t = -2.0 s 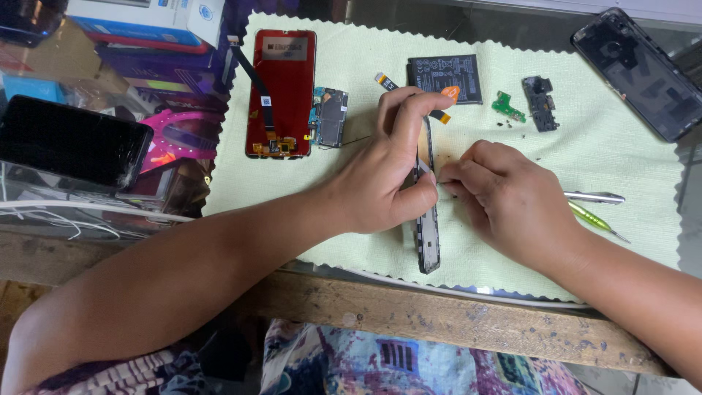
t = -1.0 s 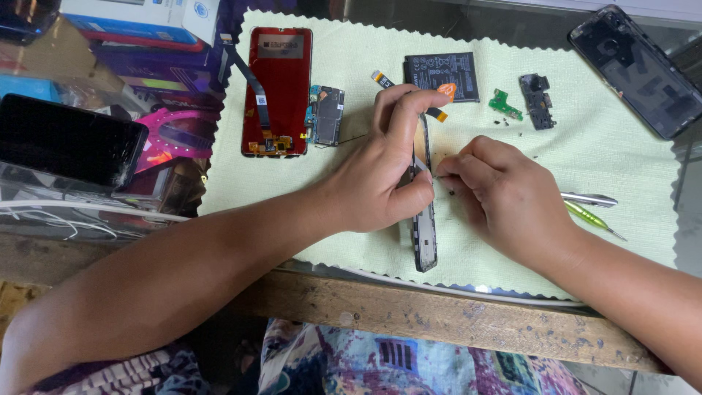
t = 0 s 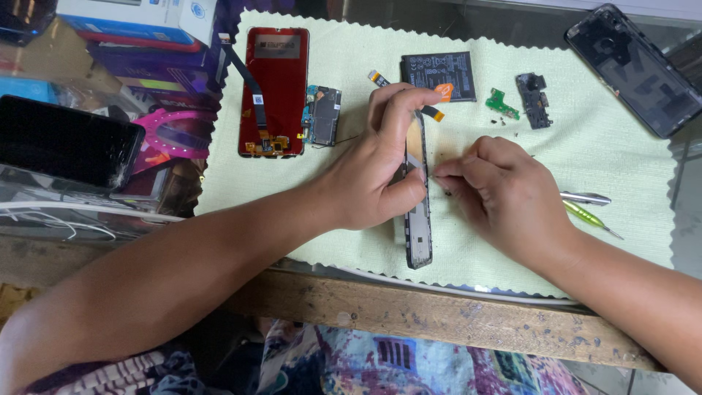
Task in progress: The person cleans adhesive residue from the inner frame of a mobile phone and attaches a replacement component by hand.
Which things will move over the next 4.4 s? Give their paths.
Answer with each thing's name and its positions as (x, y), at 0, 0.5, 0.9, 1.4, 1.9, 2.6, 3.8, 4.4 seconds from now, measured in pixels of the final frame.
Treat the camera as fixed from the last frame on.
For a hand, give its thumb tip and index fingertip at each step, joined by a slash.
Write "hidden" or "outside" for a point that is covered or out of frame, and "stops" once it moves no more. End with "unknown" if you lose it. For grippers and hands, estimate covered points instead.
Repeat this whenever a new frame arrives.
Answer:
phone inner frame: (417, 190) (417, 190) (416, 189) (416, 191) (417, 189) (415, 188) (431, 199) (433, 200)
silver utility knife: (573, 196) (572, 197) (569, 195) (571, 186) (586, 195) (577, 187) (504, 177) (498, 177)
left hand: (410, 178)/(427, 97) (411, 177)/(428, 94) (409, 176)/(426, 93) (411, 173)/(424, 94) (409, 176)/(425, 99) (410, 174)/(420, 96) (443, 218)/(467, 118) (450, 220)/(471, 125)
right hand: (445, 183)/(447, 174) (447, 185)/(446, 175) (448, 182)/(448, 172) (445, 196)/(441, 183) (447, 183)/(444, 172) (450, 194)/(442, 185) (463, 188)/(451, 174) (458, 186)/(449, 177)

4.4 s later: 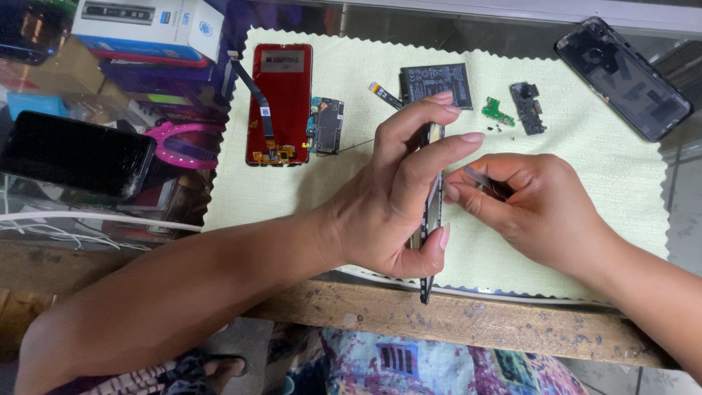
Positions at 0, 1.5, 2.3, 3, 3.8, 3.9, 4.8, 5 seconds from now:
phone inner frame: (432, 208) (427, 199) (418, 189) stops
silver utility knife: (494, 187) (490, 179) (581, 187) (567, 190) (564, 185) (564, 184) (562, 201) (562, 202)
left hand: (449, 228)/(466, 139) (429, 205)/(432, 112) (420, 177)/(418, 92) (416, 175)/(413, 95) (417, 175)/(414, 96) (416, 176)/(417, 92) (418, 172)/(413, 95) (416, 174)/(415, 89)
right hand: (456, 195)/(447, 186) (472, 187)/(484, 179) (451, 186)/(440, 158) (443, 193)/(437, 179) (444, 200)/(433, 186) (442, 202)/(433, 188) (440, 190)/(435, 176) (441, 197)/(430, 181)

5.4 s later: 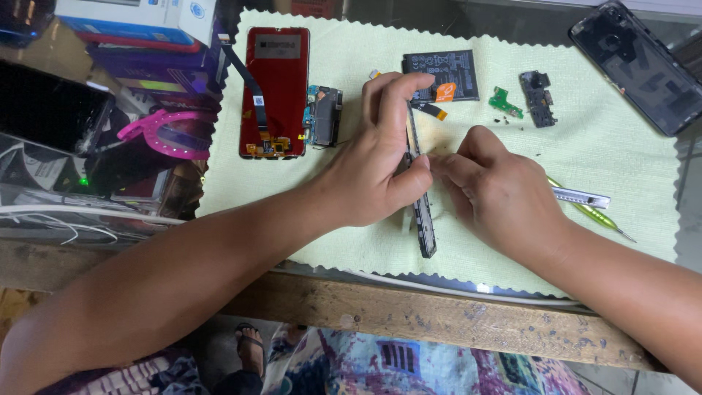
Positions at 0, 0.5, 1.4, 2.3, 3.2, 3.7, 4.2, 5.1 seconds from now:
phone inner frame: (419, 179) (415, 180) (408, 172) (404, 175) stops
silver utility knife: (570, 195) (579, 192) (584, 149) (550, 164) (555, 187) (551, 180) (553, 171) (565, 170)
left hand: (421, 163)/(417, 80) (417, 165)/(414, 81) (410, 156)/(408, 72) (406, 159)/(407, 76) stops
right hand: (443, 180)/(441, 168) (448, 186)/(438, 171) (451, 166)/(445, 155) (423, 173)/(422, 159) (429, 178)/(423, 164) (428, 173)/(422, 160) (422, 176)/(422, 163) (434, 174)/(428, 162)

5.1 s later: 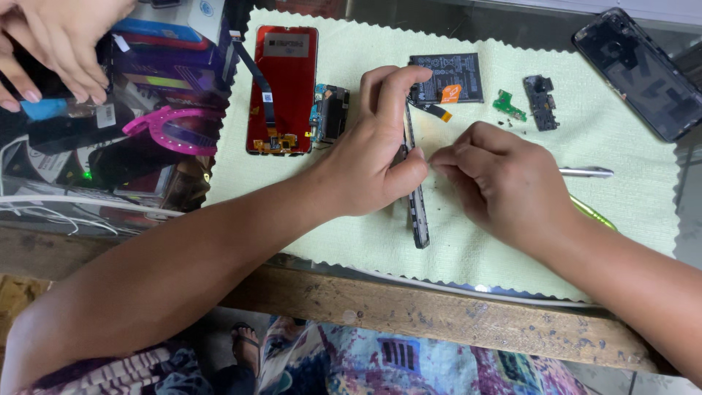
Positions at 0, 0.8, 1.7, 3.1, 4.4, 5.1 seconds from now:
phone inner frame: (415, 173) (416, 172) (415, 173) (420, 196) (454, 189) (447, 199)
silver utility knife: (575, 171) (564, 181) (565, 168) (590, 190) (524, 174) (495, 176)
left hand: (417, 157)/(420, 73) (419, 157)/(422, 73) (417, 158)/(418, 77) (367, 257)/(428, 186) (454, 221)/(454, 198) (442, 211)/(439, 210)
right hand: (445, 173)/(439, 160) (440, 184)/(436, 171) (442, 189)/(435, 179) (468, 215)/(461, 196) (487, 185)/(480, 177) (468, 199)/(470, 183)

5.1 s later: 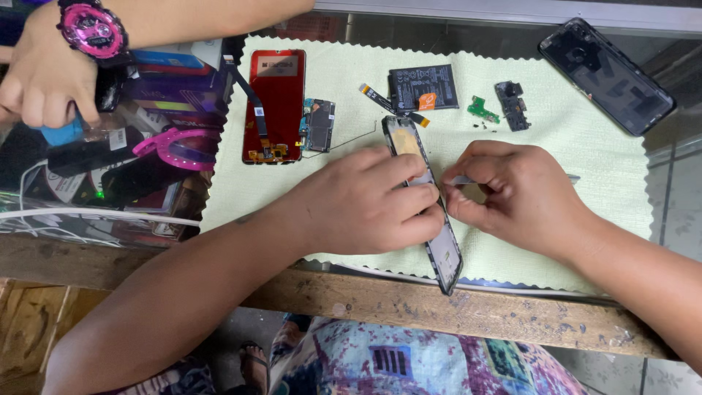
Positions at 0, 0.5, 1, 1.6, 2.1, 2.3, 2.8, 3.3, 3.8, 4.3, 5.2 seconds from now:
phone inner frame: (426, 203) (395, 196) (395, 195) (396, 197) (395, 195) (395, 197) stops
silver utility knife: (472, 181) (586, 187) (550, 171) (549, 183) (552, 190) (550, 188) (539, 181) (536, 174) stops
left hand: (422, 214)/(418, 213) (383, 205)/(397, 205) (380, 214)/(401, 208) (383, 221)/(400, 213) (376, 216)/(396, 210) (377, 218)/(397, 210) (382, 215)/(400, 207) (387, 201)/(398, 204) (385, 205)/(397, 207) (379, 212)/(395, 209) (372, 219)/(391, 211)
right hand: (448, 203)/(450, 188) (449, 192)/(448, 143) (437, 186)/(427, 176) (434, 192)/(428, 184) (431, 190)/(430, 182) (430, 188)/(427, 180) (426, 186)/(421, 180) (429, 195)/(420, 187) (430, 195)/(423, 186) (428, 194)/(421, 186) (426, 191)/(422, 184)

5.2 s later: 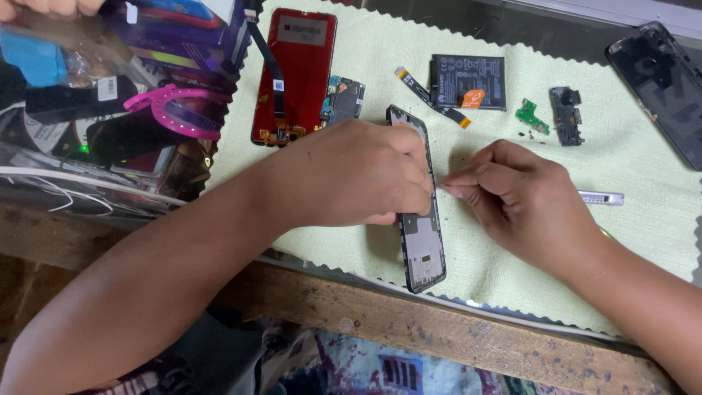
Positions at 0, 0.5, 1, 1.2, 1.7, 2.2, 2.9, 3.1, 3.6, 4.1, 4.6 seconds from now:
phone inner frame: (417, 199) (415, 201) (413, 201) (413, 202) (410, 200) (410, 201) (419, 199) (425, 198) (441, 200) (449, 204) (450, 204)
silver utility knife: (592, 197) (590, 201) (591, 194) (590, 193) (587, 189) (589, 196) (604, 197) (506, 184) (525, 177) (524, 183) (494, 186)
left hand: (394, 220)/(416, 214) (387, 219)/(408, 215) (391, 217)/(412, 215) (385, 221)/(410, 217) (383, 217)/(407, 213) (387, 220)/(408, 215) (404, 209)/(416, 210) (423, 206)/(421, 208) (446, 208)/(418, 205) (442, 215)/(424, 207) (443, 220)/(429, 214)
right hand: (457, 193)/(454, 185) (458, 193)/(455, 186) (458, 191)/(454, 186) (456, 196)/(451, 188) (456, 202)/(451, 192) (456, 196)/(452, 188) (454, 197)/(455, 162) (478, 197)/(464, 173) (484, 187)/(471, 174) (482, 190)/(472, 181) (466, 195)/(466, 176)

